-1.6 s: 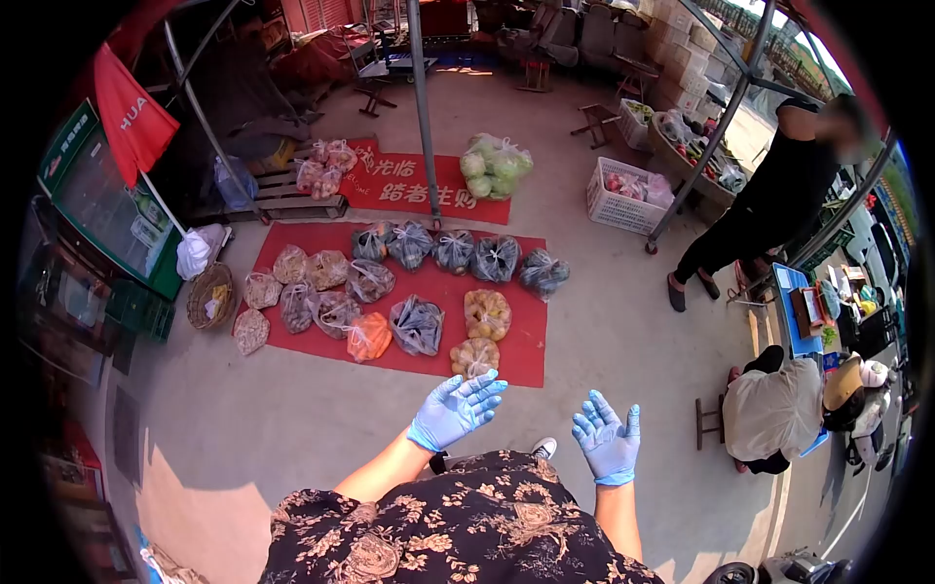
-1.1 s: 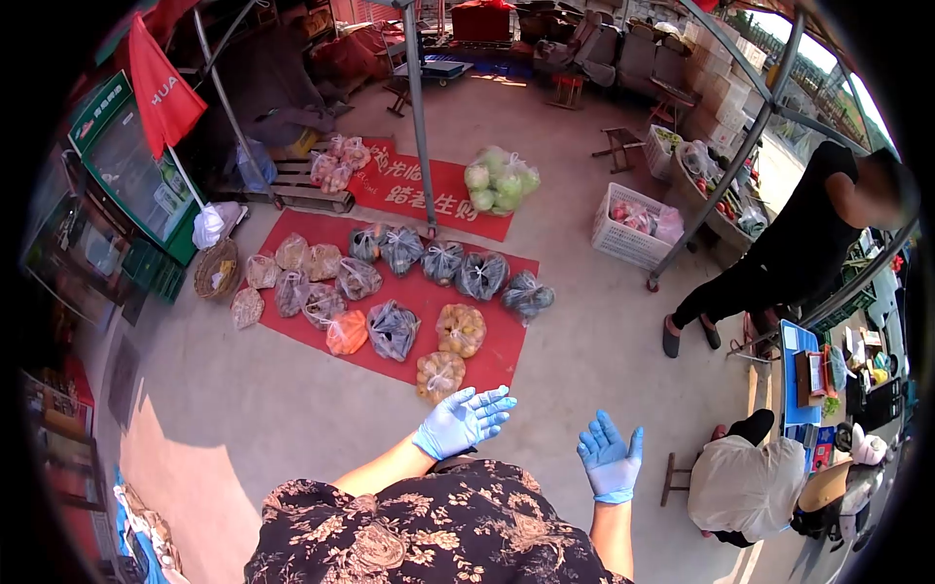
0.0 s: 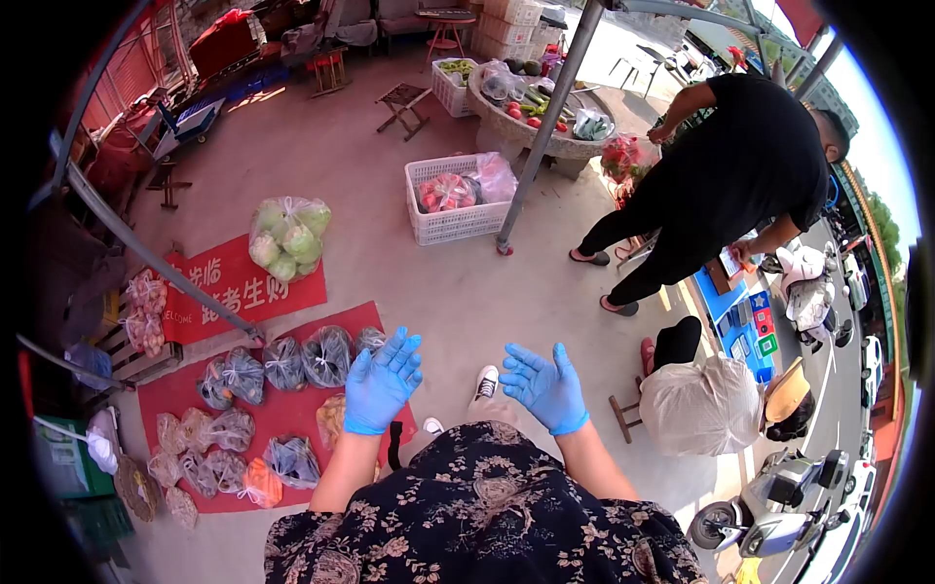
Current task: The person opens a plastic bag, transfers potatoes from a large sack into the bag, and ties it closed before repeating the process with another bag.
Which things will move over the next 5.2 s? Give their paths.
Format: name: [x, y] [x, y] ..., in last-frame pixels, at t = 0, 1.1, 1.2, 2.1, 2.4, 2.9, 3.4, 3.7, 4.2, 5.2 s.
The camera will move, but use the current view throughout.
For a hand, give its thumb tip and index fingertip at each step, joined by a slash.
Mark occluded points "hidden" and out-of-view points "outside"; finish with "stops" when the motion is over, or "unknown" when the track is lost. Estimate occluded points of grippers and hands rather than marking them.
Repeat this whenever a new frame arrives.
bundle of clear plastic bags: [495, 177] [495, 177] [495, 177] [495, 177] [495, 177] [495, 177] [479, 172] [451, 174] [419, 179] [310, 115]
left hand: [364, 351]/[403, 332] [355, 204]/[368, 194] [353, 183]/[367, 178] [409, 95]/[422, 101] [409, 100]/[421, 107] [442, 123]/[450, 126] [467, 151]/[469, 158] [452, 148]/[453, 152] [411, 152]/[409, 156] [295, 83]/[297, 84]
right hand: [561, 343]/[512, 349] [400, 155]/[390, 177] [399, 146]/[388, 164] [463, 94]/[449, 103] [458, 103]/[447, 109] [497, 165]/[497, 178] [472, 148]/[467, 151] [464, 157]/[459, 162] [419, 149]/[417, 150] [319, 78]/[318, 80]

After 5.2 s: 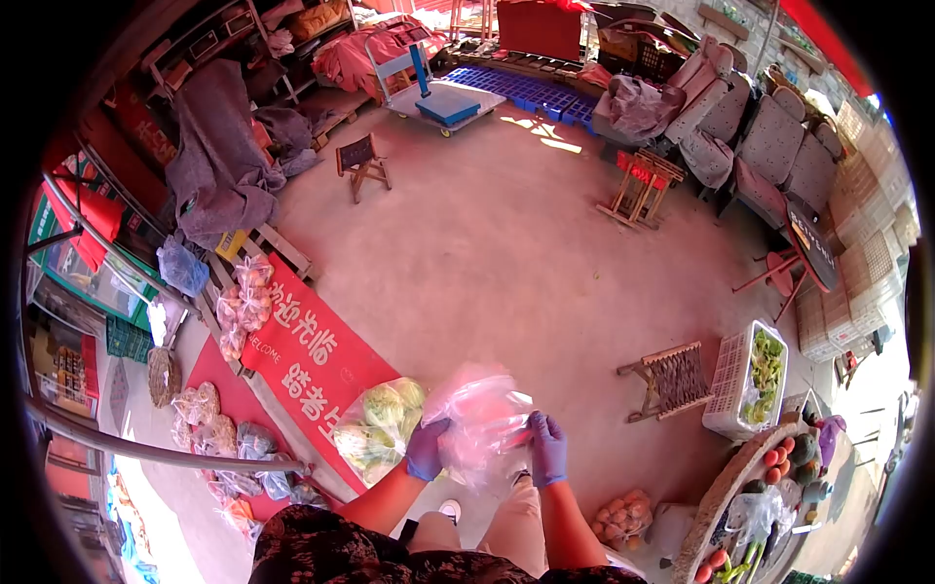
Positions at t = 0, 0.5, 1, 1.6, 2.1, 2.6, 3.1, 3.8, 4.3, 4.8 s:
bundle of clear plastic bags: [479, 423] [490, 323] [433, 231] [427, 135] [397, 105] [372, 72] [375, 67] [349, 83] [328, 87] [321, 79]
left hand: [448, 419]/[460, 408] [466, 303]/[467, 293] [392, 187]/[400, 186] [402, 105]/[406, 107] [374, 79]/[378, 82] [369, 58]/[369, 61] [363, 61]/[368, 61] [341, 81]/[341, 81] [317, 83]/[317, 84] [310, 76]/[310, 77]
right hand: [534, 416]/[527, 419] [489, 300]/[489, 296] [428, 173]/[427, 175] [437, 82]/[434, 85] [396, 69]/[395, 73] [375, 48]/[374, 52] [371, 43]/[370, 46] [340, 62]/[340, 64] [322, 71]/[322, 75] [315, 69]/[314, 73]

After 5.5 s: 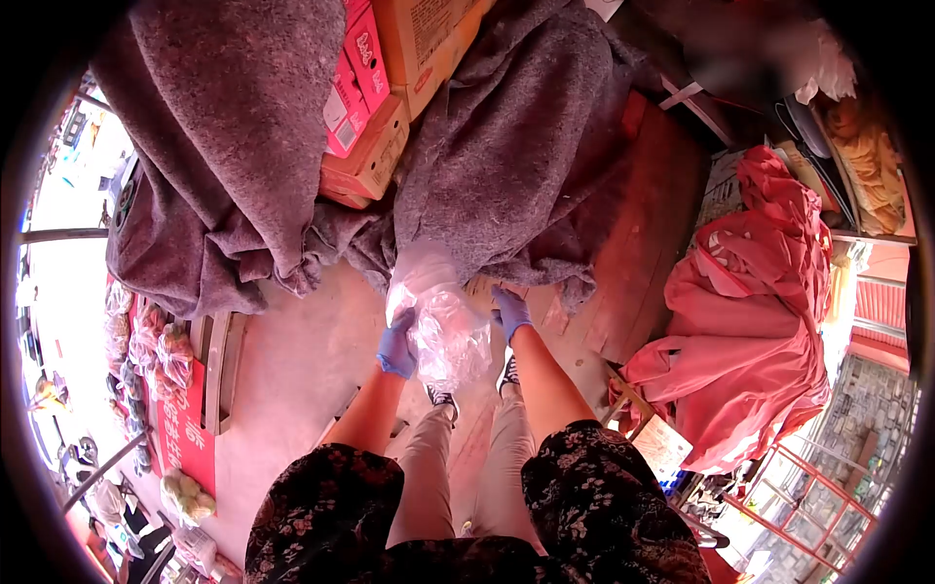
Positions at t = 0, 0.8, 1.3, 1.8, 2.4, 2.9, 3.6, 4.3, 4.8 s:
bundle of clear plastic bags: [440, 321] [505, 297] [494, 308] [486, 283] [502, 266] [487, 272] stops
gray felt blanket: [511, 153] [573, 159] [581, 176] [584, 187] [561, 240] stops
large clear sack of potatoes: hidden [467, 168] [467, 168] [467, 168] [474, 176] [476, 171] [478, 174] [483, 183] [482, 187]
left hand: [412, 311]/[420, 298] [481, 281]/[485, 276] [473, 295]/[475, 290] [466, 280]/[472, 271] [503, 263]/[491, 245] [467, 240]/[470, 219] [446, 238]/[449, 231] [470, 254]/[463, 242] [468, 256]/[466, 241]
right hand: [491, 287]/[494, 290] [633, 264]/[629, 259] [543, 256]/[548, 248] [538, 259]/[535, 241] [511, 232]/[513, 222] [476, 256]/[479, 251] [555, 165]/[562, 161] [502, 238]/[513, 228] [535, 220]/[535, 214]

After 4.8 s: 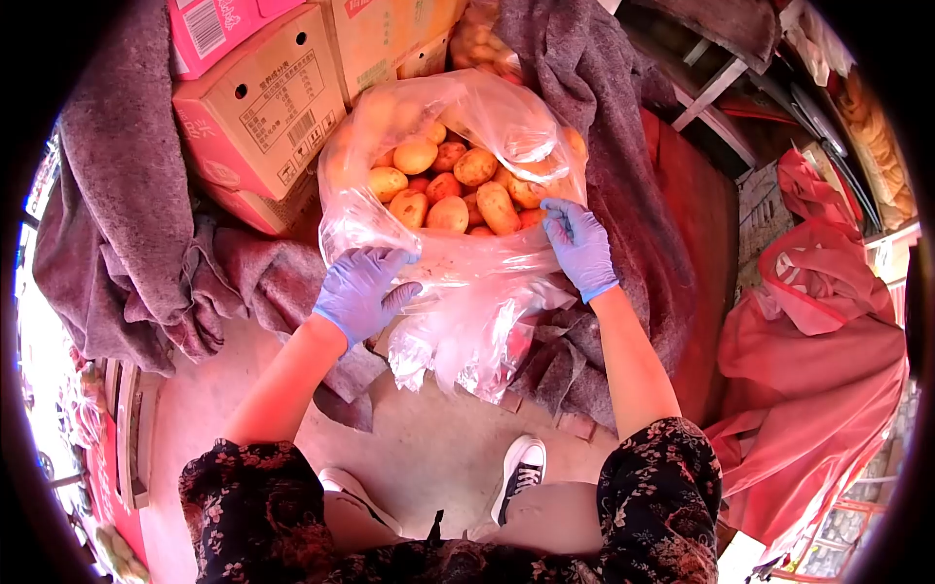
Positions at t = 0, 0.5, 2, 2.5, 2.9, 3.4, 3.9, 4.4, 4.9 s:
bundle of clear plastic bags: [467, 339] [478, 340] [593, 301] [566, 305] [564, 311] [570, 301] [609, 299] stops
single clear plastic bag: hidden hidden hidden hidden hidden hidden [530, 347] [532, 357] [567, 332]
left hand: [415, 289]/[412, 257] [445, 379]/[438, 321] [468, 329]/[465, 314] [506, 327]/[493, 329] [482, 309]/[489, 308] [473, 324]/[459, 339] [499, 309]/[522, 301] [510, 329]/[510, 328] [455, 317]/[449, 318]
right hand: [553, 221]/[551, 208] [482, 338]/[487, 332] [742, 278]/[743, 272] [614, 295]/[615, 275] [566, 309]/[576, 291] [669, 274]/[667, 270] [528, 321]/[528, 316] [540, 308]/[521, 315] [619, 283]/[605, 279]

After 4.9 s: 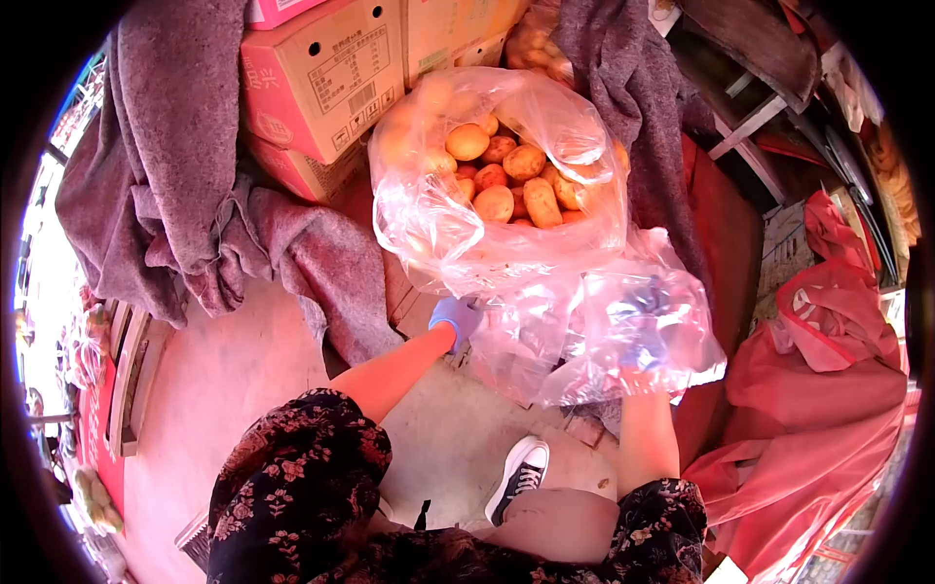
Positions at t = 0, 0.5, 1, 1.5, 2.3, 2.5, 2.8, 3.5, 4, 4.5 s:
single clear plastic bag: [592, 333] [417, 343] [290, 341] [273, 334] [309, 311] [327, 314] [353, 307] [504, 352] [549, 348] [556, 336]
left hand: [483, 305]/[476, 307] [344, 285]/[383, 307] [260, 325]/[277, 319] [234, 300]/[252, 315] [262, 297]/[274, 288] [274, 305]/[289, 293] [261, 325]/[266, 319] [431, 312]/[440, 308] [503, 297]/[522, 302] [498, 278]/[517, 286]
right hand: [647, 291]/[635, 286] [368, 299]/[371, 292] [277, 315]/[278, 262] [322, 269]/[310, 283] [331, 299]/[342, 303] [359, 265]/[347, 263] [390, 265]/[380, 280] [590, 320]/[594, 313] [567, 225]/[553, 208] [596, 185]/[587, 152]

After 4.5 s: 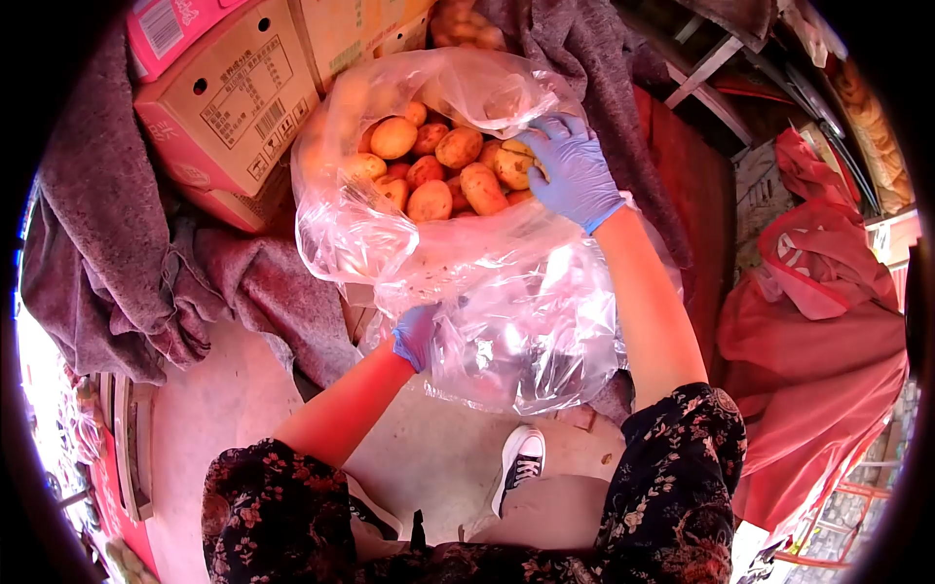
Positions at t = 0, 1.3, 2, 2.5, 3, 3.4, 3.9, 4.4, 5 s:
single clear plastic bag: [523, 333] [501, 348] [498, 352] [486, 339] [481, 326] [494, 326] [501, 341] [488, 339] [458, 337]
yellow potato: [516, 164] [492, 325] [504, 317] [517, 328] stops
pair of yellow potatoes: [470, 168] [470, 168] [470, 168] [470, 168] [486, 159] [501, 152] [514, 301] [471, 317] [471, 317]
pair of yellow potatoes: hidden hidden hidden [414, 196] [414, 196] [414, 196] [414, 196] [414, 196] [390, 190]
left hand: [448, 282]/[473, 285] [442, 308]/[459, 312] [474, 326]/[464, 314] [435, 300]/[444, 307] [455, 295]/[462, 307] [448, 300]/[458, 307] [448, 314]/[465, 304] [462, 344]/[481, 310] [407, 307]/[370, 246]
right hand: [539, 160]/[521, 125] [488, 341]/[503, 312] [501, 337]/[520, 306] [509, 321]/[521, 302] [449, 157]/[460, 108] [482, 135]/[488, 110] [505, 290]/[500, 293] [473, 226]/[467, 223] [384, 213]/[390, 182]

